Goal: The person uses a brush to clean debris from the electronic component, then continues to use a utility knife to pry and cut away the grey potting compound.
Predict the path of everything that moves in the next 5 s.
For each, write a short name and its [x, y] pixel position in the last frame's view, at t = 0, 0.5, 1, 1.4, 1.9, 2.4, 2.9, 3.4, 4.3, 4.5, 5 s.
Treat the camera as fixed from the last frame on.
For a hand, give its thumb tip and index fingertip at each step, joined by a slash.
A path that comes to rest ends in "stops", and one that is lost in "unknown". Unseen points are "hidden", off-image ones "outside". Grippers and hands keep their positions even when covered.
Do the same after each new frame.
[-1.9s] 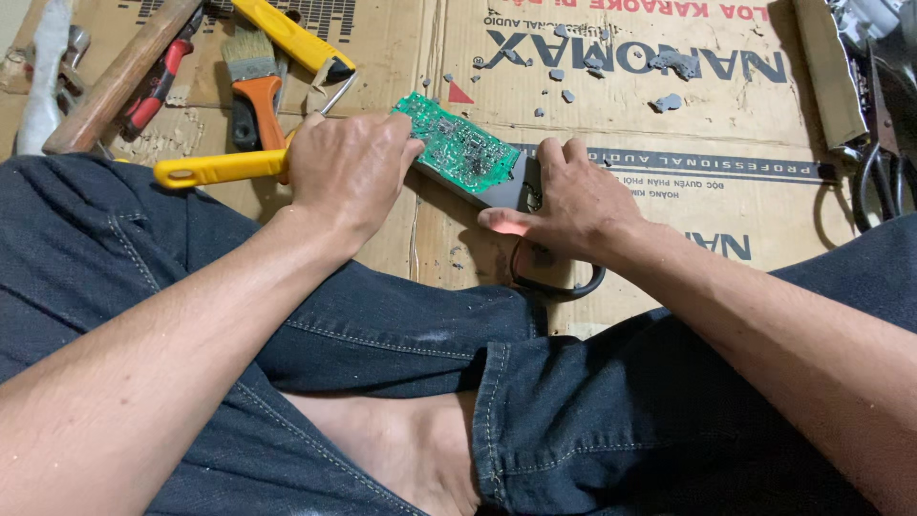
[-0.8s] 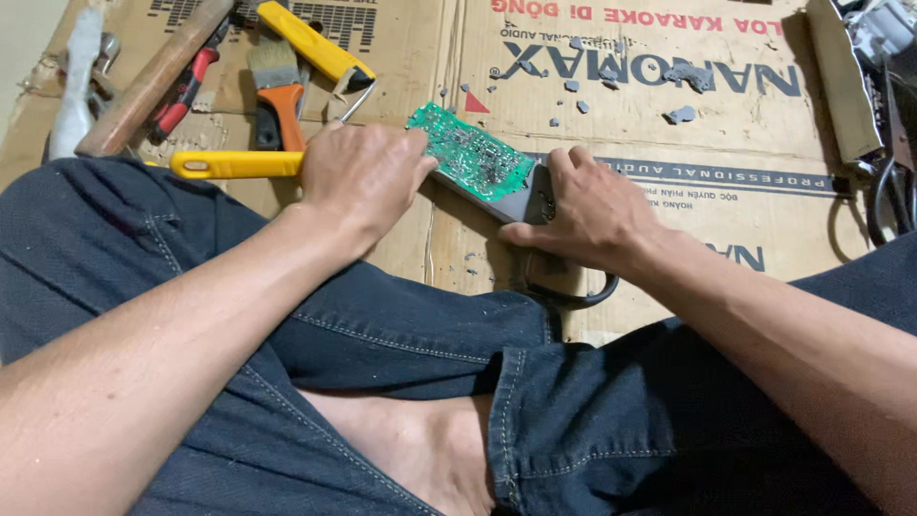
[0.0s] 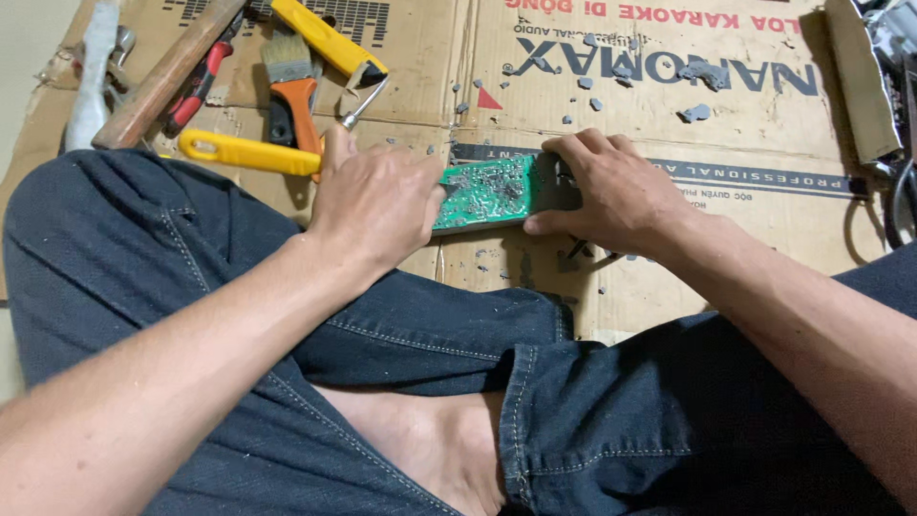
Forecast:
yellow-handled knife: [287, 161] [290, 145] [275, 143] [278, 183] [357, 68] [438, 46] [315, 216] [342, 216] [301, 178] [369, 179] [346, 198]
left hand: [431, 192]/[427, 193] [441, 189]/[420, 189] [429, 179]/[408, 181] [428, 180]/[408, 186] [464, 155]/[455, 159] [496, 183]/[465, 176] [453, 178]/[434, 187] [465, 184]/[459, 188] [450, 182]/[447, 193] [477, 162]/[478, 168] [463, 182]/[463, 200]
right hand: [525, 232]/[547, 147] [521, 232]/[546, 144] [516, 227]/[553, 148] [508, 217]/[556, 152] [530, 226]/[529, 146] [525, 228]/[527, 150] [495, 231]/[541, 177] [495, 229]/[544, 178] [496, 223]/[542, 176] stops

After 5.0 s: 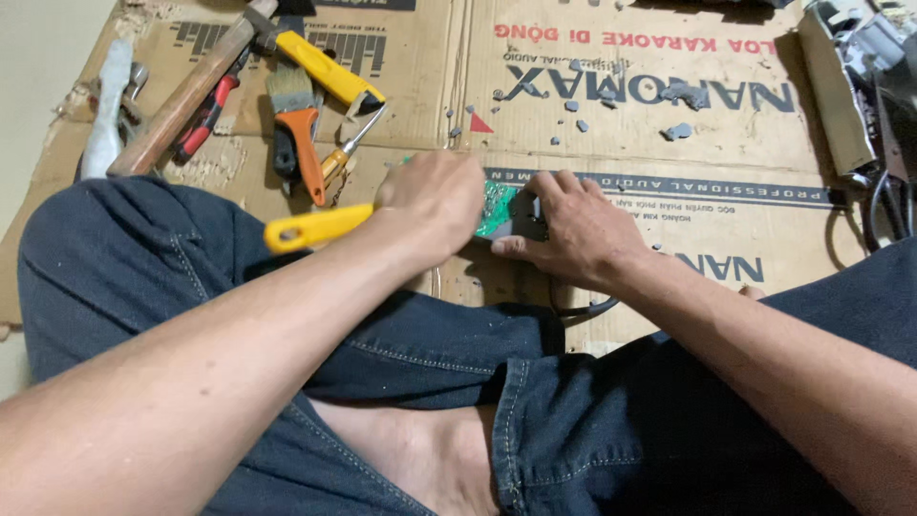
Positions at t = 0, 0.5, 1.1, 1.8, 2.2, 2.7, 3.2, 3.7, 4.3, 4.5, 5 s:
yellow-handled knife: [347, 219] [339, 180] [292, 199] [298, 219] [223, 251] [293, 262] [412, 287] [456, 292] [464, 306] [466, 316] [489, 284]
green circuit board in grey potting with black cable: [499, 209] [496, 211] [497, 214] [499, 211] [485, 203] [497, 215] [488, 204] [483, 195] stops
left hand: [458, 201]/[459, 219] [467, 195]/[455, 203] [461, 189]/[449, 203] [475, 210]/[469, 228] [435, 222]/[439, 232] [457, 214]/[474, 224] [478, 206]/[484, 232] [478, 202]/[499, 213] [481, 204]/[497, 221] [482, 207]/[502, 237] [483, 205]/[498, 208]
right hand: [487, 238]/[531, 195] [487, 247]/[528, 196] [490, 248]/[531, 197] [487, 247]/[531, 198] [477, 221]/[508, 186] [512, 186]/[528, 196] [490, 241]/[531, 195] [490, 243]/[531, 193] [495, 240]/[531, 192] [494, 241]/[532, 194] [504, 237]/[532, 193]

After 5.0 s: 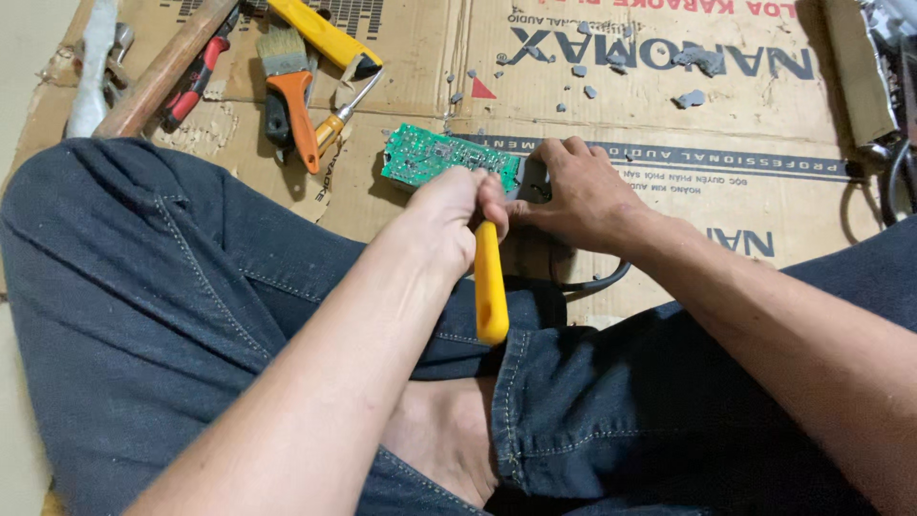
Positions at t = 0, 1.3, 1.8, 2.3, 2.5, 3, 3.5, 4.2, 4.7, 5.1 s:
yellow-handled knife: [489, 258] [514, 292] [400, 211] [250, 145] [310, 172] [311, 152] [299, 172] [298, 197] [317, 188] [301, 165]
green circuit board in grey potting with black cable: [481, 162] [483, 171] [473, 177] [474, 177] [485, 179] stops
left hand: [483, 177]/[499, 179] [463, 179]/[501, 201] [367, 74]/[415, 100] [471, 99]/[426, 137] [453, 171]/[438, 187] [443, 173]/[423, 180] [456, 171]/[432, 182] [440, 175]/[419, 182] [447, 178]/[431, 187] [429, 167]/[416, 183]
right hand: [504, 210]/[534, 164] [509, 210]/[533, 164] [487, 164]/[497, 153] [486, 158]/[499, 154] [503, 143]/[502, 143] [506, 230]/[509, 153] [508, 231]/[500, 144] [486, 228]/[501, 144] stops

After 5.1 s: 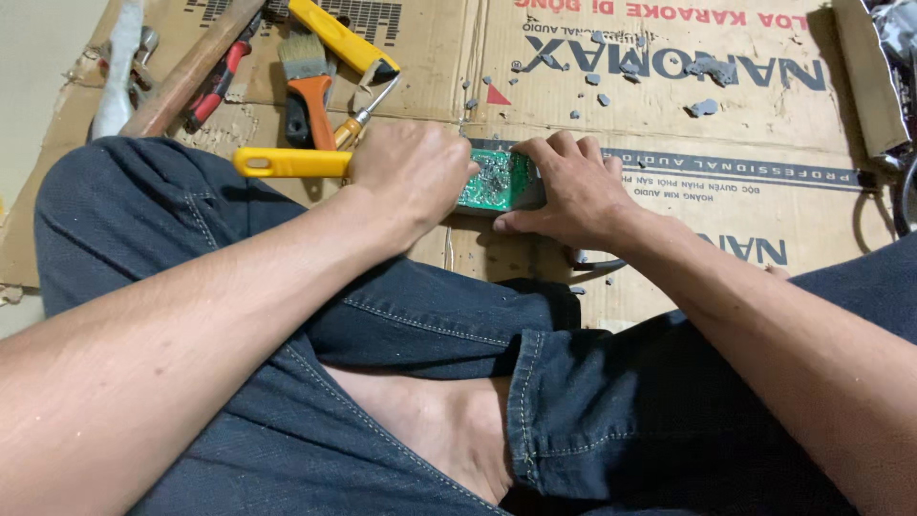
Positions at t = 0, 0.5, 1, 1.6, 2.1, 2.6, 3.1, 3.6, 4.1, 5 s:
yellow-handled knife: [324, 163] [333, 160] [323, 164] [331, 141] [328, 91] [333, 143] [326, 138] [333, 171] [334, 194] [295, 177]
green circuit board in grey potting with black cable: [502, 182] [506, 181] [505, 180] [506, 182] [507, 181] [505, 180] [504, 181] [504, 180] [501, 179] [558, 150]
left hand: [448, 168]/[434, 183] [464, 170]/[441, 178] [464, 172]/[447, 182] [466, 164]/[447, 170] [443, 167]/[429, 176] [462, 170]/[436, 179] [464, 190]/[435, 190] [459, 168]/[442, 175] [448, 187]/[451, 190] [362, 135]/[340, 79]
right hand: [498, 228]/[516, 149] [499, 228]/[518, 150] [505, 225]/[517, 151] [503, 228]/[516, 151] [505, 227]/[516, 150] [506, 225]/[516, 150] [507, 226]/[516, 150] [502, 227]/[517, 150] [495, 228]/[518, 149] [575, 226]/[609, 147]

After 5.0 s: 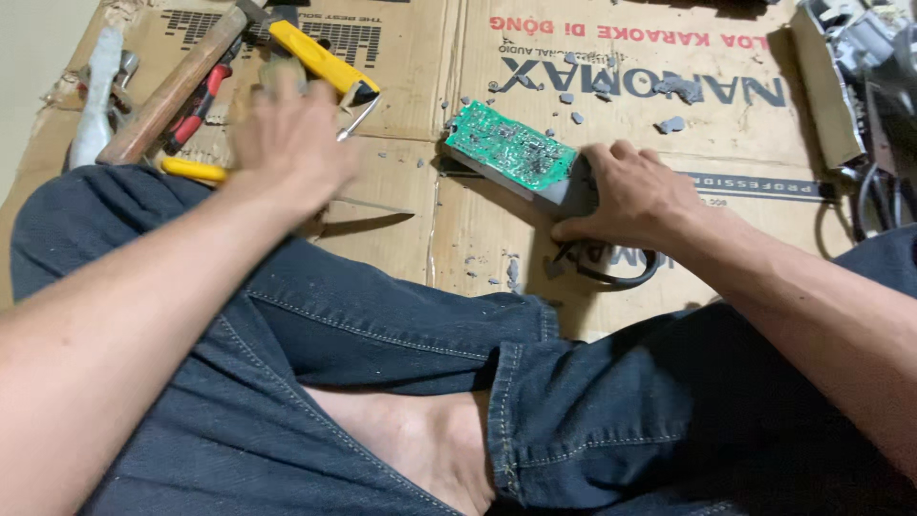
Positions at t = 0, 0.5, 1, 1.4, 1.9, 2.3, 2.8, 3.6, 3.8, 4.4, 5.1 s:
yellow-handled knife: [222, 176] [222, 176] [222, 176] [222, 176] [222, 176] [222, 176] [222, 176] [222, 176] [232, 180] [260, 189] [347, 232]
green circuit board in grey potting with black cable: [536, 166] [544, 186] [529, 193] [530, 188] [525, 189] [529, 191] [534, 180] [519, 189] [534, 193] stops
orange-handled paintbrush: [284, 79] [477, 163] [408, 135] [430, 159] [433, 160] [447, 163] [487, 174] [341, 113] [345, 135] stops
left hand: [343, 157]/[321, 102] [445, 174]/[465, 166] [377, 148]/[387, 140] [401, 161]/[414, 157] [405, 159]/[415, 157] [409, 158]/[415, 147] [495, 170]/[485, 165] [357, 105]/[342, 105] [381, 207]/[361, 218] [369, 256]/[374, 263] [374, 241]/[366, 219]
right hand: [554, 239]/[585, 162] [560, 248]/[586, 171] [554, 261]/[579, 178] [551, 257]/[577, 176] [518, 242]/[564, 172] [519, 242]/[566, 172] [519, 236]/[562, 173] [529, 242]/[558, 171] [569, 232]/[562, 151] [525, 236]/[525, 158] [511, 241]/[523, 162]

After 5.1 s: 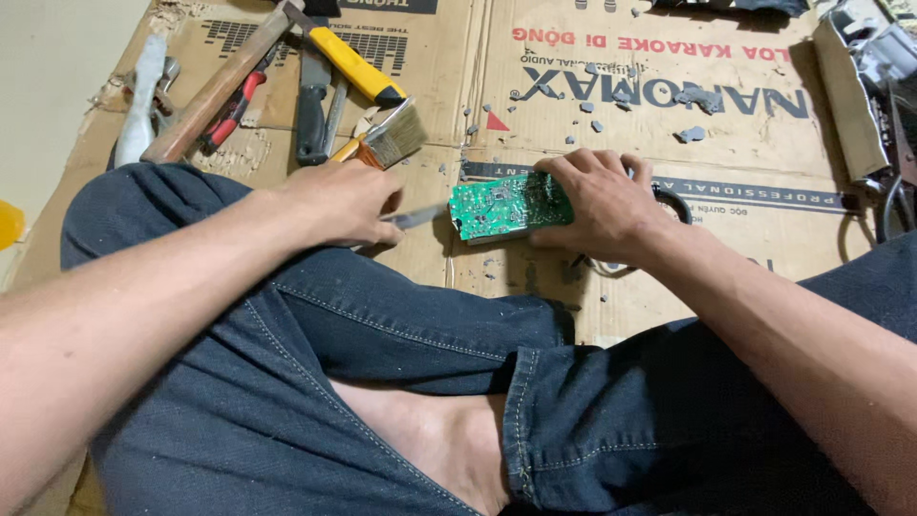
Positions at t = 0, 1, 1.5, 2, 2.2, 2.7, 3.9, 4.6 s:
yellow-handled knife: [365, 232] [319, 178] [336, 164] [336, 152] [329, 167] [334, 170] [340, 173] [340, 177]
left hand: [393, 241]/[385, 220] [464, 177]/[418, 207] [482, 182]/[432, 193] [482, 189]/[438, 201] [476, 196]/[430, 220] [477, 176]/[439, 196] [466, 194]/[439, 200] [467, 189]/[440, 197]
right hand: [525, 245]/[539, 169] [500, 246]/[523, 174] [498, 245]/[523, 175] [499, 246]/[523, 176] [499, 245]/[522, 175] [498, 244]/[522, 177] [501, 243]/[526, 175] [491, 238]/[528, 179]

